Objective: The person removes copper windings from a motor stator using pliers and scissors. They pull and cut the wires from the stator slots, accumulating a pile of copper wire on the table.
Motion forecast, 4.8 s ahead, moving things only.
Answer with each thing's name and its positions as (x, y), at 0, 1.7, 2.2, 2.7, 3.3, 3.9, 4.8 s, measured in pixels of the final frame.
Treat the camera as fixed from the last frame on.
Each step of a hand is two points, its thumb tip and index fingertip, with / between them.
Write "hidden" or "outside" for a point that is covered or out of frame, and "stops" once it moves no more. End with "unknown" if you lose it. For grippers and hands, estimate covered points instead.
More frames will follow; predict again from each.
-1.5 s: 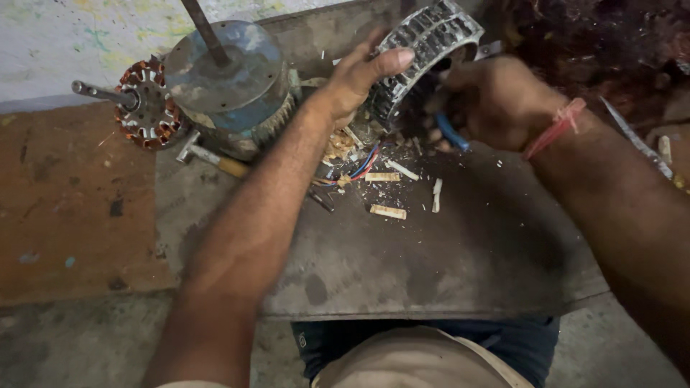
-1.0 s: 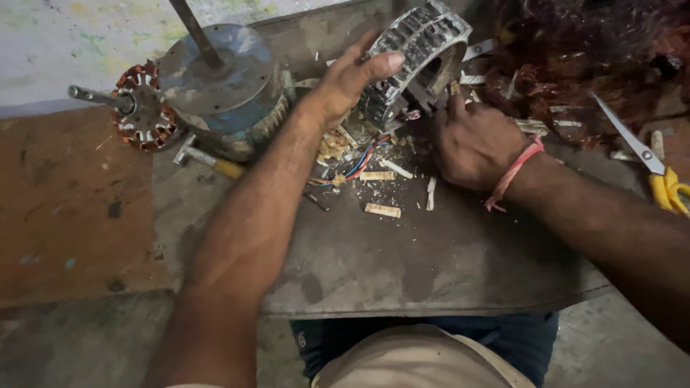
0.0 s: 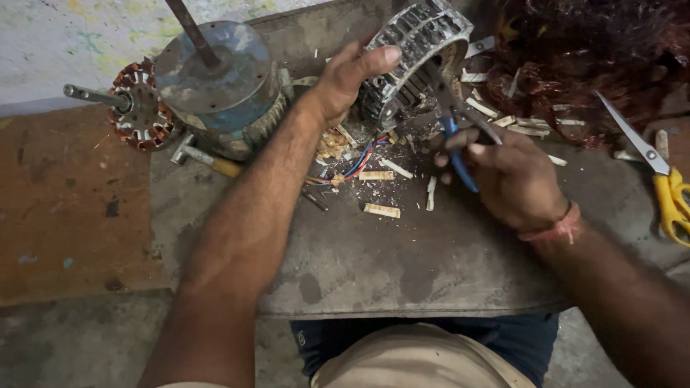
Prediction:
finned metal motor stator housing: (414, 63) (406, 65) (398, 62) (419, 62) (421, 56) (423, 51) (425, 41)
blue-handled long-nose pliers: (455, 121) (494, 146) stops
yellow-handled scissors: (655, 162) (658, 174) (653, 150) (633, 174) (563, 163) (533, 0) (553, 1)
left hand: (385, 62)/(356, 50) (399, 63)/(396, 13) (411, 49)/outside (436, 77)/outside unknown
right hand: (482, 143)/(450, 150) (569, 150)/(591, 147) (634, 195)/(647, 197) (602, 194)/(607, 193) (584, 174)/(567, 167) (517, 24)/outside (544, 12)/outside

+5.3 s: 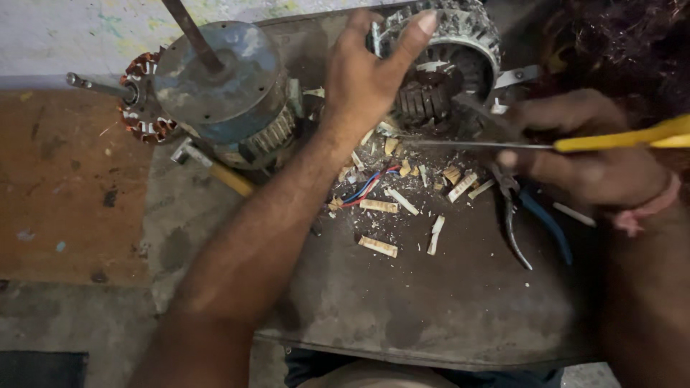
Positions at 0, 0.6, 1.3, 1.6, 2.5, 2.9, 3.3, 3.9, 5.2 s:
finned metal motor stator housing: (440, 63) (441, 66) (439, 63) (434, 54) (428, 54) (432, 54) (431, 57) (423, 52) (437, 54)
yellow-handled scissors: (544, 145) (523, 153) (477, 180) (515, 160) (483, 176) (485, 179) (456, 177) (494, 100) (516, 127)
left hand: (424, 30)/(397, 16) (432, 43)/(397, 27) (424, 37)/(395, 21) (422, 29)/(382, 3) (417, 19)/(364, 5) (422, 27)/(377, 10) (422, 26)/(373, 6) (413, 30)/(370, 10) (426, 49)/outside
right hand: (507, 156)/(503, 157) (502, 161)/(476, 144) (456, 183)/(437, 156) (486, 160)/(480, 148) (465, 186)/(452, 155) (469, 179)/(455, 158) (438, 173)/(429, 159) (483, 101)/(469, 97) (519, 114)/(521, 65)

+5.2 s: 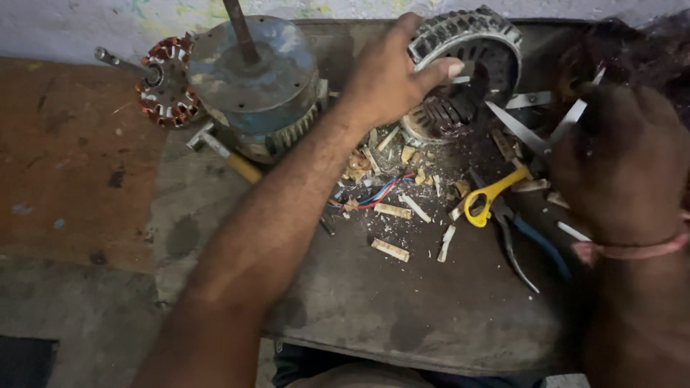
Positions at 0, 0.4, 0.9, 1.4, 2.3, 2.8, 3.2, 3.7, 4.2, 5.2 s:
finned metal motor stator housing: (464, 75) (468, 72) (463, 72) (460, 69) (470, 80) (477, 87) (472, 90) (470, 90) (472, 91) (454, 70)
yellow-handled scissors: (541, 153) (551, 155) (551, 155) (551, 155) (581, 143) (601, 235) (521, 225) (500, 217) (522, 206) (498, 193)
left hand: (456, 69)/(414, 14) (458, 70)/(420, 15) (455, 65)/(414, 15) (452, 62)/(413, 11) (464, 97)/(431, 57) (472, 99)/(472, 56) (470, 93)/(466, 87) (468, 94)/(469, 86) (467, 95)/(469, 87) (429, 25)/(442, 39)
right hand: (542, 140)/(551, 96) (446, 166)/(452, 106) (451, 177)/(452, 131) (454, 174)/(453, 147) (580, 151)/(591, 125) (578, 230)/(585, 186) (499, 217)/(504, 190) (498, 223)/(478, 187) (510, 203)/(492, 179) (502, 205)/(475, 170)

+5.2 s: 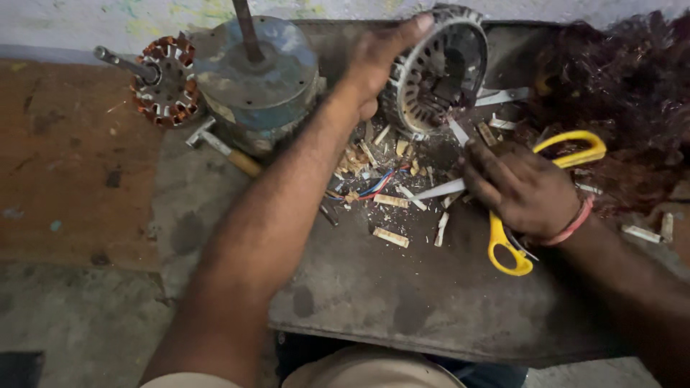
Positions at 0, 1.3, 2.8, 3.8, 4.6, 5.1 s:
finned metal motor stator housing: (440, 71) (450, 76) (455, 89) (452, 93) (455, 90) (457, 87)
blue-handled long-nose pliers: (517, 241) (517, 241) (501, 199) (681, 148) (535, 194) (486, 136)
yellow-handled scissors: (485, 179) (511, 164) (642, 244) stops
tangled bundle of copper wire: (617, 106) (617, 106) (617, 106) (640, 94) (625, 104) (625, 104)
left hand: (419, 29)/(427, 43) (440, 57)/(443, 56) (443, 86)/(442, 80) (444, 89)/(438, 91) (450, 87)/(445, 83) (449, 86)/(445, 85)
right hand: (487, 192)/(463, 160) (481, 156)/(484, 136) (511, 238)/(522, 209) (604, 152)/(568, 156) (542, 228)/(553, 225) (524, 176)/(546, 157)

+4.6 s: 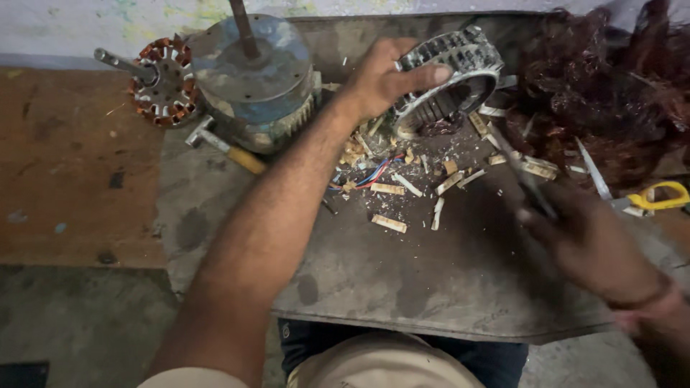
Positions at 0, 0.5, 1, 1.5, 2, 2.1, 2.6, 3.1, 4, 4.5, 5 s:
finned metal motor stator housing: (446, 82) (448, 79) (452, 80) (465, 74) (457, 77) (457, 71) (455, 65) (458, 65) stops
blue-handled long-nose pliers: (524, 179) (478, 125) (467, 132) (491, 136) (462, 158) (467, 151) (470, 145) (465, 135) (474, 146) (467, 146) (459, 133)
left hand: (441, 78)/(437, 76) (441, 78)/(437, 78) (445, 85)/(448, 71) (471, 108)/(457, 29) (461, 95)/(442, 25) (460, 86)/(440, 18) (467, 64)/(438, 4) (467, 66)/(440, 7) (468, 81)/(445, 16) stops
right hand: (532, 211)/(542, 208) (513, 162)/(533, 143) (519, 160)/(523, 155) (500, 160)/(498, 152) (487, 189)/(478, 173) (487, 187)/(481, 163) (484, 174)/(477, 168) (481, 169)/(483, 155) (494, 157)/(488, 166) (481, 172)/(476, 171) (473, 172)/(479, 167)

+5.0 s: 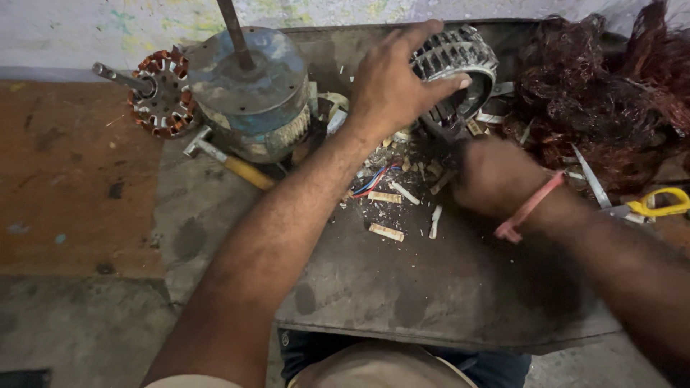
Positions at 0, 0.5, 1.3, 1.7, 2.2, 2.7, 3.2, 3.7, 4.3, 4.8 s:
blue-handled long-nose pliers: (455, 140) (464, 153) (458, 146) (458, 141) (475, 166) (455, 141) (455, 145) (445, 136) (437, 152) (449, 136)
right hand: (469, 178)/(475, 174) (482, 156)/(469, 152) (481, 148)/(470, 160) (466, 164)/(471, 156) (492, 186)/(499, 190) (454, 176)/(469, 157) (465, 132)/(465, 157) (442, 164)/(457, 150) (448, 145)/(444, 153) (446, 172)/(457, 165)

